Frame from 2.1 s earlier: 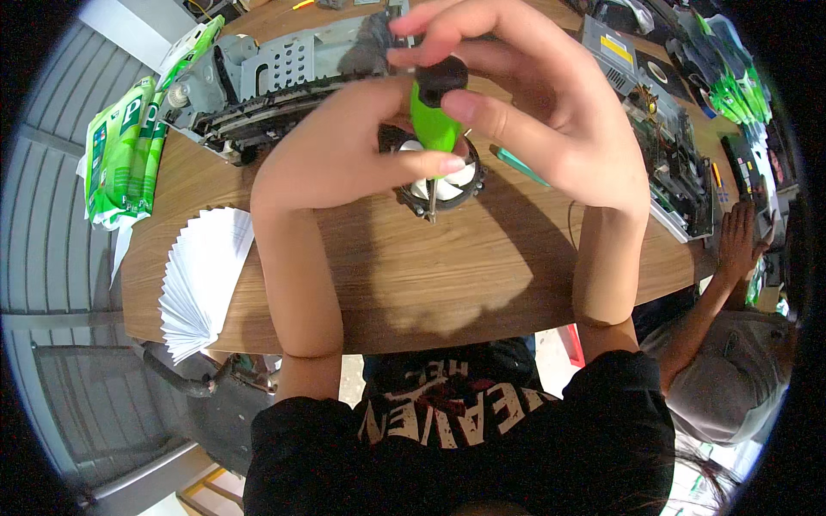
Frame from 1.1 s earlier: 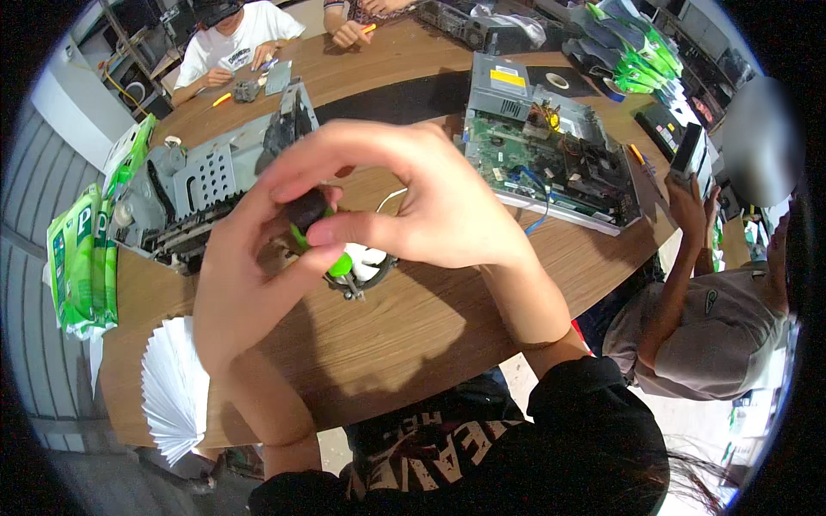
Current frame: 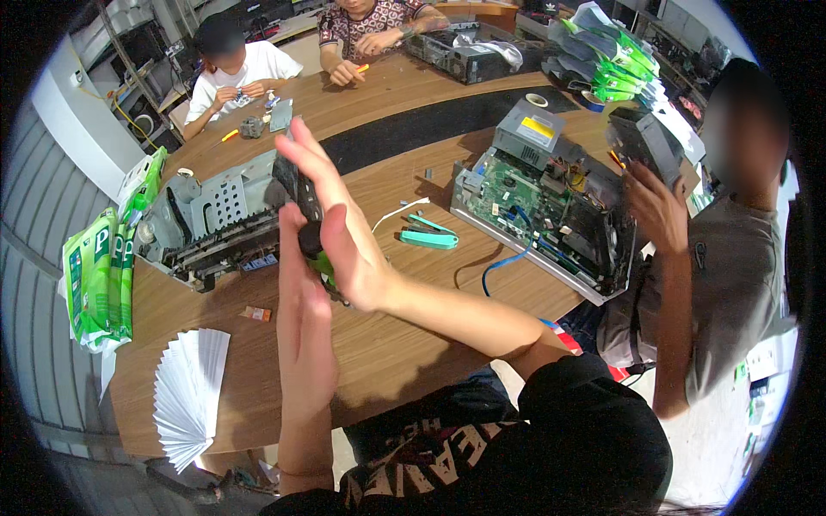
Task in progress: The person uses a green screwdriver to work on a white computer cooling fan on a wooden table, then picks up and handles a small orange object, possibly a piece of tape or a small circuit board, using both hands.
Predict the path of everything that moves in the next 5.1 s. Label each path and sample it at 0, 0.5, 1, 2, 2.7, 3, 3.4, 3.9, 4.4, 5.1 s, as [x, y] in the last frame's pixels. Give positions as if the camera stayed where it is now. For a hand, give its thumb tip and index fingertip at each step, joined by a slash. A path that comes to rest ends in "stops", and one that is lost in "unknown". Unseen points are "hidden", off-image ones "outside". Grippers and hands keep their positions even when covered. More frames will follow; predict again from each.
green screwdriver with black cap: [323, 262] [308, 267] [295, 281] [323, 271] [320, 250] [330, 239] [319, 217] [311, 234] [287, 235] [278, 227]
left hand: [289, 273]/[284, 212] [316, 258]/[284, 219] [238, 246]/[252, 201] [225, 303]/[265, 200] [337, 234]/[301, 200] [364, 237]/[342, 205] [320, 245]/[298, 233] [300, 243]/[280, 230] [292, 219]/[282, 206] [292, 212]/[281, 204]
right hand: [337, 208]/[287, 138] [344, 237]/[295, 179] [312, 220]/[267, 169] [365, 212]/[311, 167] [275, 178]/[288, 195] [286, 223]/[323, 201] [273, 238]/[304, 203] [262, 238]/[282, 204] [255, 221]/[262, 192] [262, 211]/[266, 177]

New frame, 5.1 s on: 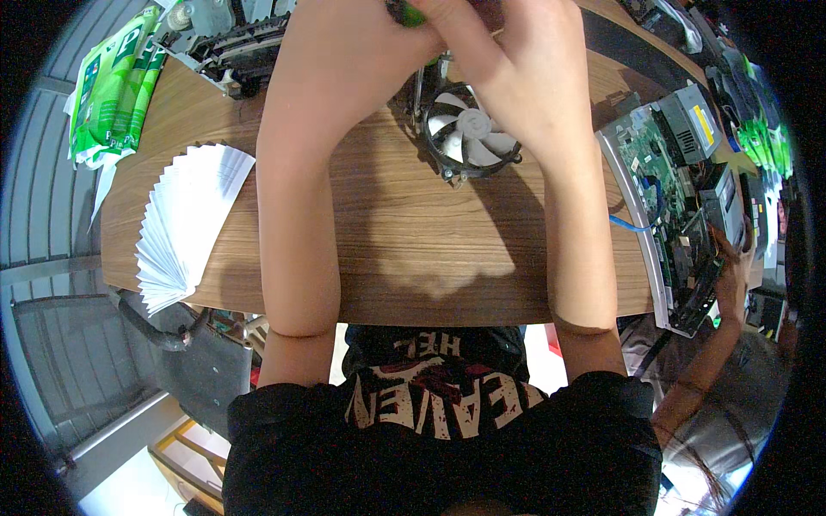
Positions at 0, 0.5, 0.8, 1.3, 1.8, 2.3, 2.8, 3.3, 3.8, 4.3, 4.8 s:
green screwdriver with black cap: [416, 26] [414, 28] [432, 32] [446, 27] [444, 27] [429, 29] [424, 31] [427, 20] [425, 42] [503, 2] [560, 332]
small orange and white tape strip: [304, 141] [304, 141] [304, 141] [304, 141] [304, 141] [304, 141] [304, 141] [304, 141] [304, 141] [340, 185] [495, 282]
left hand: [451, 15]/outside [437, 20]/[414, 3] [440, 47]/[442, 22] [443, 44]/[445, 18] [472, 45]/outside [428, 58]/[438, 28] [410, 71]/[417, 43] [451, 46]/[445, 23] [314, 129]/[304, 116] [317, 160]/[321, 156] [478, 264]/[478, 251]
right hand: outside outside outside outside outside outside [442, 16]/outside outside [388, 18]/outside unknown

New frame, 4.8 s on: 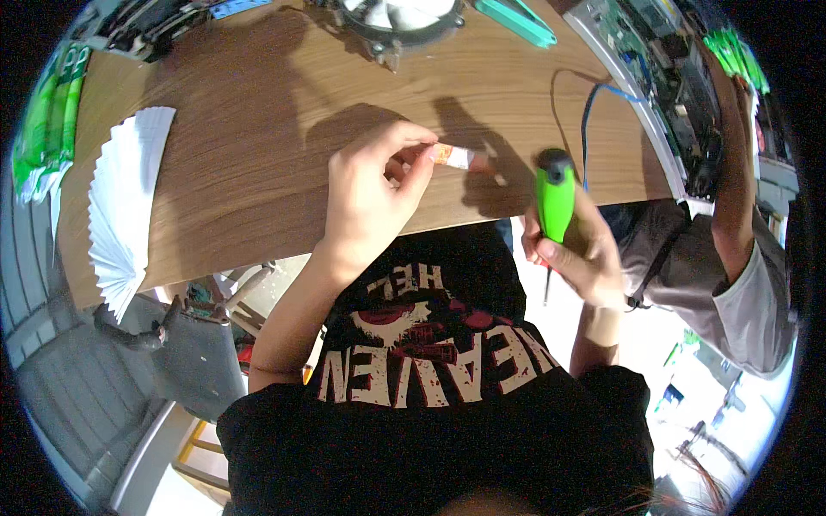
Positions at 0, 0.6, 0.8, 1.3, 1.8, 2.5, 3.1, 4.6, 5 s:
green screwdriver with black cap: [554, 217] [562, 231] [570, 232] [564, 208] [565, 194] [675, 273] [663, 242] [593, 235] [593, 231]
small orange and white tape strip: [456, 156] [516, 152] [524, 152] [545, 154] [526, 154] [524, 154] [492, 155] [492, 155] hidden
left hand: [434, 151]/[430, 135] [474, 170]/[482, 147] [488, 177]/[486, 160] [510, 171]/[512, 152] [487, 202]/[501, 174] [482, 205]/[499, 179] [459, 213]/[464, 201] [447, 239]/[454, 221] [466, 278]/[473, 265]
right hand: [544, 246]/[538, 174] [538, 257]/[551, 213] [544, 258]/[558, 214] [556, 242]/[564, 224] [577, 246]/[567, 240] [600, 250]/[589, 250] [624, 269]/[606, 262] [570, 260]/[547, 256] [566, 257]/[540, 251]

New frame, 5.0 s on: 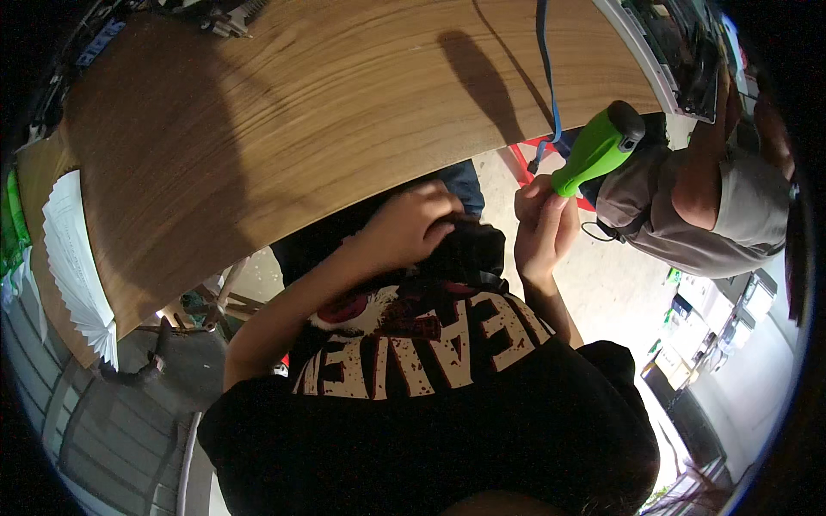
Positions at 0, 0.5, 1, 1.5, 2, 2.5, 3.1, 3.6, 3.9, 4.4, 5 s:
green screwdriver with black cap: [591, 157] [560, 94] [556, 69] [597, 101] [507, 160] [558, 205] [528, 208] [522, 187] [518, 179] [525, 179] [528, 176]
small orange and white tape strip: hidden hidden hidden hidden hidden hidden [526, 208] [492, 212] [492, 209] [484, 214] [484, 206]
left hand: [447, 226]/[452, 210] [442, 244]/[448, 230] [419, 179]/[410, 156] [435, 164]/[425, 132] [428, 214]/[430, 194] [476, 220]/[490, 201] [452, 206]/[484, 201] [446, 218]/[469, 192] [441, 209]/[464, 190] [449, 223]/[447, 195] [441, 222]/[443, 205]
right hand: [563, 192]/[528, 187] [555, 163]/[540, 146] [560, 139]/[548, 143] [599, 168]/[571, 196] [517, 215]/[484, 231] [522, 232]/[509, 226] [507, 257]/[486, 256] [494, 245]/[472, 246] [495, 235]/[471, 240] [495, 235]/[471, 238] [505, 230]/[479, 235]

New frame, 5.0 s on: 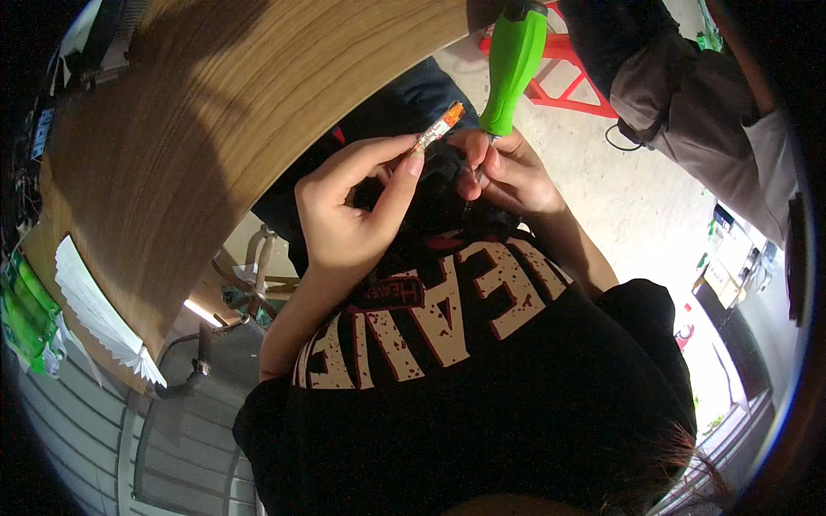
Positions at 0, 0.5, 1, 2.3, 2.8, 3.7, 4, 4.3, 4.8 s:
green screwdriver with black cap: [510, 80] [583, 129] [500, 11] outside outside [413, 55] [433, 37] [416, 41] outside
small orange and white tape strip: [438, 129] [433, 141] [312, 46] [313, 47] [311, 51] [318, 18] [301, 57] [303, 58] [321, 20]
left hand: [412, 161]/[410, 140] [392, 176]/[389, 146] [295, 84]/[281, 62] [311, 81]/[288, 61] [317, 86]/[267, 57] [315, 84]/[222, 40] [309, 90]/[234, 42] [302, 89]/[288, 82] [312, 81]/[299, 67]
right hand: [496, 152]/[467, 165] [540, 170]/[525, 169] [519, 84]/[497, 97] [532, 53]/[505, 80] [510, 88]/[500, 87] [483, 112]/[470, 99] [477, 106]/[467, 100] [468, 102]/[458, 119] [517, 85]/[491, 112]

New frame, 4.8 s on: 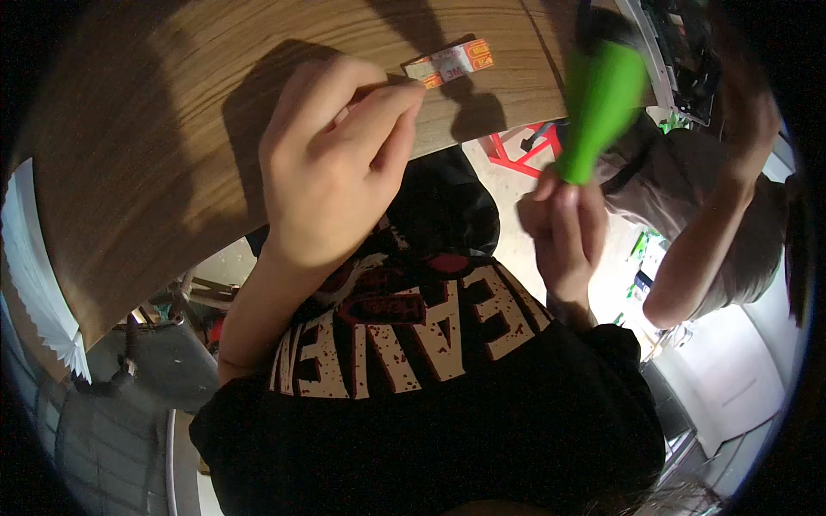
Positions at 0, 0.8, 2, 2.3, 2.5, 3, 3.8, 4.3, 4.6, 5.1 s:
green screwdriver with black cap: [595, 119] [575, 104] [500, 87] [567, 104] [655, 154] [689, 161] [524, 86] [555, 100] [533, 108] [628, 129]
small orange and white tape strip: [450, 63] [442, 62] [422, 83] [466, 80] [478, 67] [505, 78] [343, 81] [329, 87] [348, 77] [340, 75]
left hand: [406, 107]/[415, 93] [414, 116]/[396, 121] [412, 123]/[397, 127] [430, 106]/[420, 99] [440, 91]/[440, 62] [458, 130]/[470, 70] [294, 125]/[284, 99] [284, 130]/[270, 77] [292, 119]/[262, 51] [296, 117]/[262, 47]
right hand: [555, 176]/[524, 187] [527, 183]/[544, 184] [550, 152]/[548, 130] [601, 120]/[601, 93] [604, 128]/[602, 101] [626, 87]/[618, 58] [533, 160]/[508, 164] [530, 193]/[511, 184] [510, 187]/[500, 171] [552, 187]/[533, 170]

